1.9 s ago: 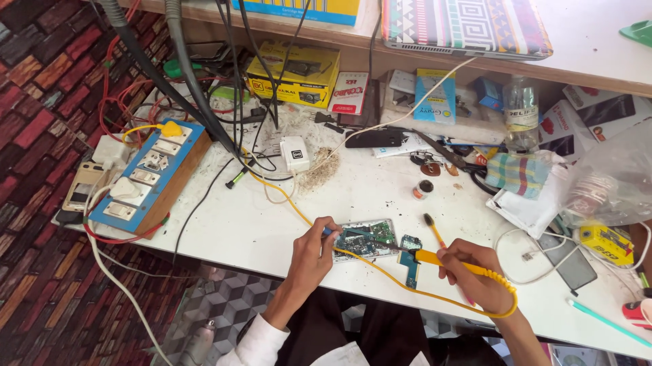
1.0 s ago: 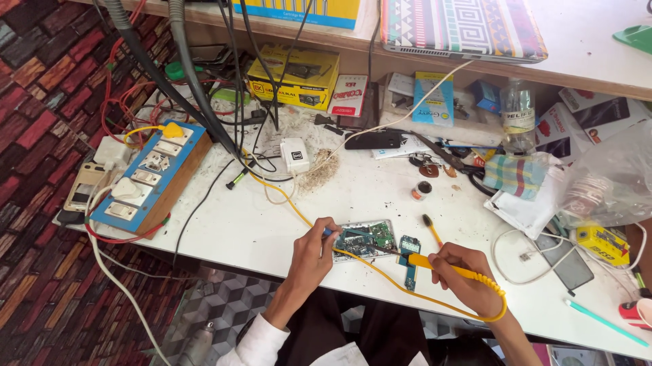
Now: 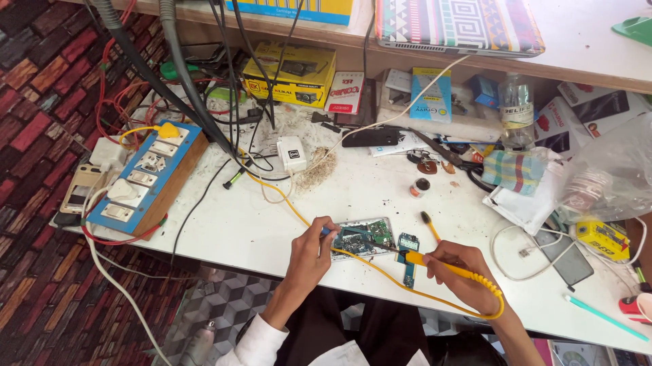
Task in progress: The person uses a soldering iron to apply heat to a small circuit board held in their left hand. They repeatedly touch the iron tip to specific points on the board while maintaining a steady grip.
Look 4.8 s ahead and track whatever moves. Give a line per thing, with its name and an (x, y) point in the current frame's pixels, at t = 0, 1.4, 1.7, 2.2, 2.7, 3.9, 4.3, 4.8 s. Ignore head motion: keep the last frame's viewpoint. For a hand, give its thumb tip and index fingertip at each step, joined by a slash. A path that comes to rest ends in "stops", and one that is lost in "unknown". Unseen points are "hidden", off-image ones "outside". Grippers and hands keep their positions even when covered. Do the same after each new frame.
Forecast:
right hand: (425, 261)/(428, 268) (441, 253)/(437, 260) (433, 258)/(437, 267) (434, 257)/(435, 266) (429, 258)/(434, 272) (424, 264)/(429, 271) (424, 262)/(434, 272) (421, 269)/(429, 275)

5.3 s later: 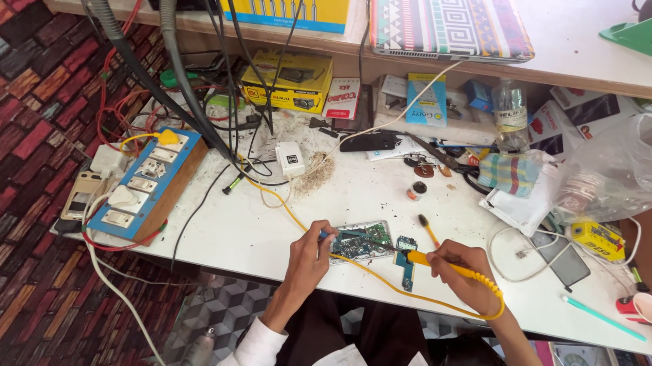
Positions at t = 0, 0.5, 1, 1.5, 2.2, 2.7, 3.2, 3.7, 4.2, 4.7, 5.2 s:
yellow soldering iron: (425, 259) (420, 263) (417, 265) (417, 266) (417, 265) (416, 264) (417, 266) (413, 266) (414, 269) (414, 270) (417, 264)
right hand: (432, 259)/(432, 266) (426, 262)/(430, 270) (422, 265)/(427, 274) (420, 271)/(428, 277) (418, 265)/(426, 275) (420, 265)/(428, 275) (424, 266)/(428, 276) (416, 264)/(424, 279) (416, 268)/(425, 280) (417, 269)/(428, 279) (424, 258)/(430, 277)

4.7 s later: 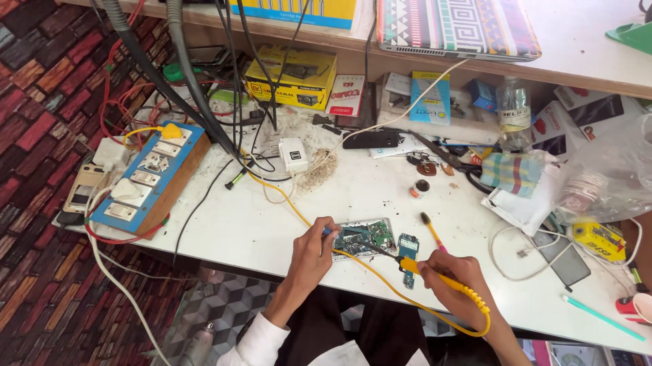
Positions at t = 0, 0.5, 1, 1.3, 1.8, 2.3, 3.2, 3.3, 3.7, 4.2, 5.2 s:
yellow soldering iron: (417, 268) (420, 263) (410, 266) (420, 269) (421, 272) (410, 276) (424, 237) (424, 233) (424, 226) stops
right hand: (420, 267)/(430, 278) (427, 257)/(433, 276) (412, 268)/(421, 277) (425, 268)/(432, 279) (428, 274)/(431, 281) (414, 278)/(420, 288) (431, 237)/(435, 244) (432, 232)/(435, 239) (430, 222)/(433, 231) stops

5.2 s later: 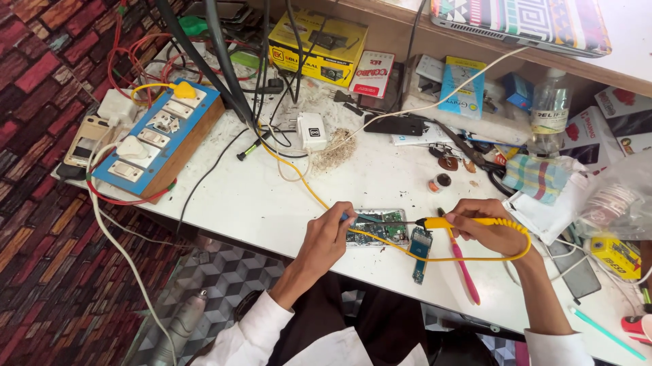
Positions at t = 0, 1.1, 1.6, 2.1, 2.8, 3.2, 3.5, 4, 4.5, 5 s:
yellow soldering iron: (441, 223) (443, 257) (437, 269) (435, 269) (424, 285) (418, 288) (420, 293) (416, 298) (425, 291) (421, 293)
right hand: (450, 219)/(451, 229) (454, 255)/(454, 263) (443, 277)/(445, 274) (441, 273)/(441, 273) (429, 293)/(433, 296) (422, 295)/(425, 297) (425, 301)/(427, 300) (419, 310)/(424, 307) (435, 293)/(435, 307) (427, 302)/(430, 301)

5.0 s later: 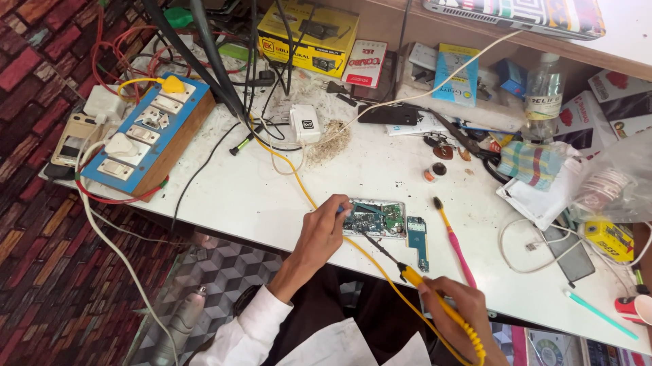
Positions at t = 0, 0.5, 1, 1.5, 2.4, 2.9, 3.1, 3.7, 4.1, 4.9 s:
yellow soldering iron: (417, 281) (425, 271) (413, 255) (422, 269) (427, 259) (428, 255) stops
right hand: (423, 289)/(426, 288) (430, 279)/(433, 278) (417, 263)/(419, 261) (427, 272)/(428, 274) (437, 258)/(436, 270) (435, 259)/(438, 267) (442, 248)/(443, 264) (435, 256)/(435, 261) (441, 247)/(444, 266) (438, 250)/(437, 265)

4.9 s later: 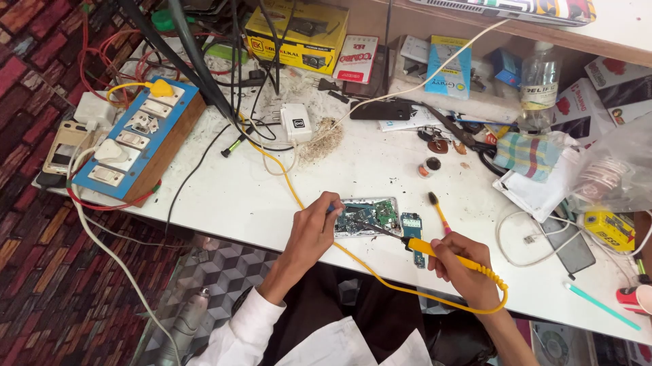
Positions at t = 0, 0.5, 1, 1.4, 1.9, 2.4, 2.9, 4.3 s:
right hand: (435, 245)/(434, 260) (436, 247)/(434, 261) (427, 256)/(427, 257) (435, 242)/(431, 259) (424, 251)/(424, 260) (424, 249)/(423, 257) (428, 246)/(428, 256) (437, 247)/(438, 257)

